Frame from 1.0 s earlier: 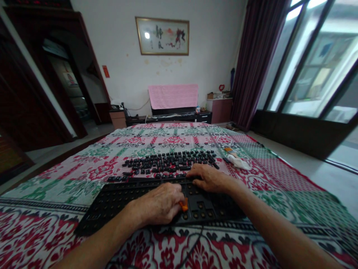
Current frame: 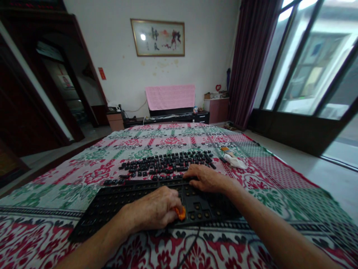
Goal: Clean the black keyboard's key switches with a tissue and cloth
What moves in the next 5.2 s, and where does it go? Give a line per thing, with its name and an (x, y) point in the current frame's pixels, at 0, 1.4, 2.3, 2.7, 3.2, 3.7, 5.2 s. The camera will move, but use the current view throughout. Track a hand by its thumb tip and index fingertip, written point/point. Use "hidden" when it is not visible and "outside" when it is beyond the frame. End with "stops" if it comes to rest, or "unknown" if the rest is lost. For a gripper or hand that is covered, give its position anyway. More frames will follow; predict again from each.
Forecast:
orange cloth: (180, 212) (175, 194) (159, 171) (163, 193) (161, 192) hidden (151, 199)
left hand: (177, 214)/(181, 218) (174, 196)/(178, 195) (159, 169)/(160, 168) (158, 193)/(163, 195) (158, 192)/(165, 194) (155, 182)/(155, 188) (146, 197)/(156, 199)
right hand: (192, 183)/(184, 180) (192, 183)/(184, 180) (192, 183)/(183, 178) (177, 194)/(171, 184) stops

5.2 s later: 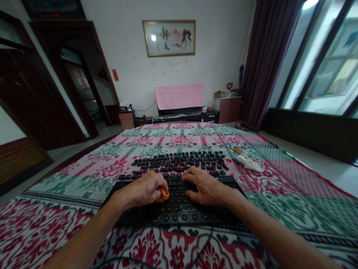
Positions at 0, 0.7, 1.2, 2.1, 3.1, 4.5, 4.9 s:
orange cloth: (163, 195) (170, 204) (179, 207) (178, 214) (157, 205) (138, 191) (143, 177)
left hand: (159, 193)/(168, 196) (164, 203)/(175, 207) (175, 206)/(182, 212) (175, 214)/(183, 221) (149, 204)/(159, 207) (133, 193)/(141, 190) (140, 180)/(145, 177)
right hand: (189, 192)/(183, 182) (190, 192)/(184, 182) (190, 192)/(184, 182) (190, 193)/(184, 183) (189, 192)/(184, 183) (180, 202)/(171, 186) (180, 202)/(172, 186)

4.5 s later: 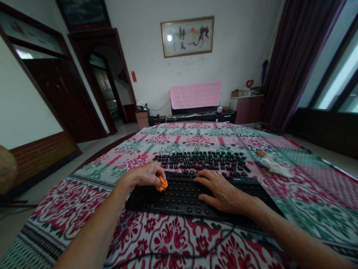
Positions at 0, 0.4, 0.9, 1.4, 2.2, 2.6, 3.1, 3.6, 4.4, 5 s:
orange cloth: (162, 183) (167, 172) (147, 168) (150, 171) (152, 171) (157, 172) (176, 185) (180, 193) (170, 195) (180, 205)
left hand: (159, 184)/(165, 183) (165, 173)/(168, 171) (148, 170)/(149, 167) (151, 173)/(154, 170) (152, 173)/(154, 171) (157, 173)/(159, 170) (175, 187)/(179, 183) (179, 194)/(184, 193) (167, 194)/(174, 194) (175, 204)/(183, 205)
right hand: (203, 197)/(194, 182) (204, 197)/(195, 182) (182, 244)/(182, 239) (194, 209)/(198, 217) (190, 217)/(187, 218) (206, 228)/(212, 227) (225, 217)/(223, 214) (200, 221)/(197, 203) (202, 217)/(202, 207) (203, 218)/(202, 207)

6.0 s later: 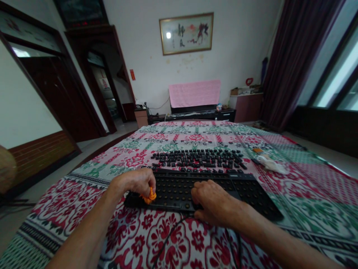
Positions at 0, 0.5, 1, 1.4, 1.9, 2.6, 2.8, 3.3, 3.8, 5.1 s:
orange cloth: (150, 195) (143, 193) (155, 195) (142, 197) (134, 184) (145, 181) (145, 186) (187, 184) (240, 148) hidden
left hand: (147, 195)/(154, 195) (139, 192)/(146, 192) (151, 195)/(158, 194) (136, 196)/(144, 197) (130, 182)/(138, 183) (143, 181)/(147, 181) (147, 186)/(151, 185) (186, 184)/(186, 180) (184, 160)/(185, 155) (146, 167)/(146, 166)
right hand: (198, 212)/(199, 203) (199, 210)/(190, 208) (199, 210)/(190, 207) (200, 210)/(190, 207) (200, 211)/(190, 208) (200, 210)/(190, 208) (198, 210)/(190, 209) (187, 191)/(185, 182) (244, 148)/(240, 147) (246, 146)/(242, 146)

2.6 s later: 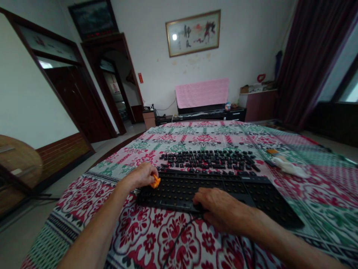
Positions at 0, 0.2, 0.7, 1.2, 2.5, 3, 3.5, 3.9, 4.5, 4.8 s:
black keyboard: (209, 194) (210, 194) (205, 195) (205, 195) (205, 195) (204, 195) (204, 198) (206, 203) (210, 201) (210, 201)
orange cloth: (155, 181) (155, 186) (194, 186) (249, 150) hidden (277, 155) stops
left hand: (153, 181)/(157, 181) (156, 186)/(160, 185) (195, 186)/(195, 181) (193, 162)/(193, 157) (155, 167)/(155, 167) (152, 173)/(150, 173) (151, 175)/(153, 175) stops
right hand: (210, 212)/(199, 210) (208, 212)/(200, 210) (197, 192)/(194, 183) (256, 149)/(252, 149) (258, 147)/(254, 147) (235, 175)/(230, 175) (236, 176)/(231, 179) (241, 182)/(243, 188) (266, 166)/(269, 172) (263, 173)/(256, 173)

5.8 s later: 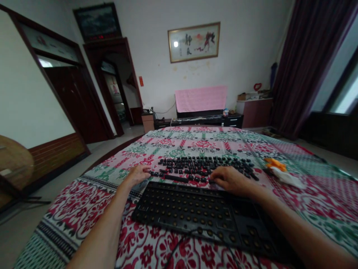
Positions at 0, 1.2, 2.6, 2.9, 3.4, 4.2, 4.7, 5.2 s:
black keycap: (150, 173) (160, 183) (135, 210) (134, 212) (132, 216) (134, 213) stops
left hand: (149, 175)/(151, 169) (159, 186)/(164, 184) (151, 182)/(153, 183) stops
right hand: (217, 180)/(211, 182) (165, 184)/(162, 183) (142, 212)/(140, 213) (142, 214)/(147, 215) (139, 218)/(141, 220) (145, 209)/(139, 209) (143, 206)/(135, 202) (143, 208)/(136, 205)

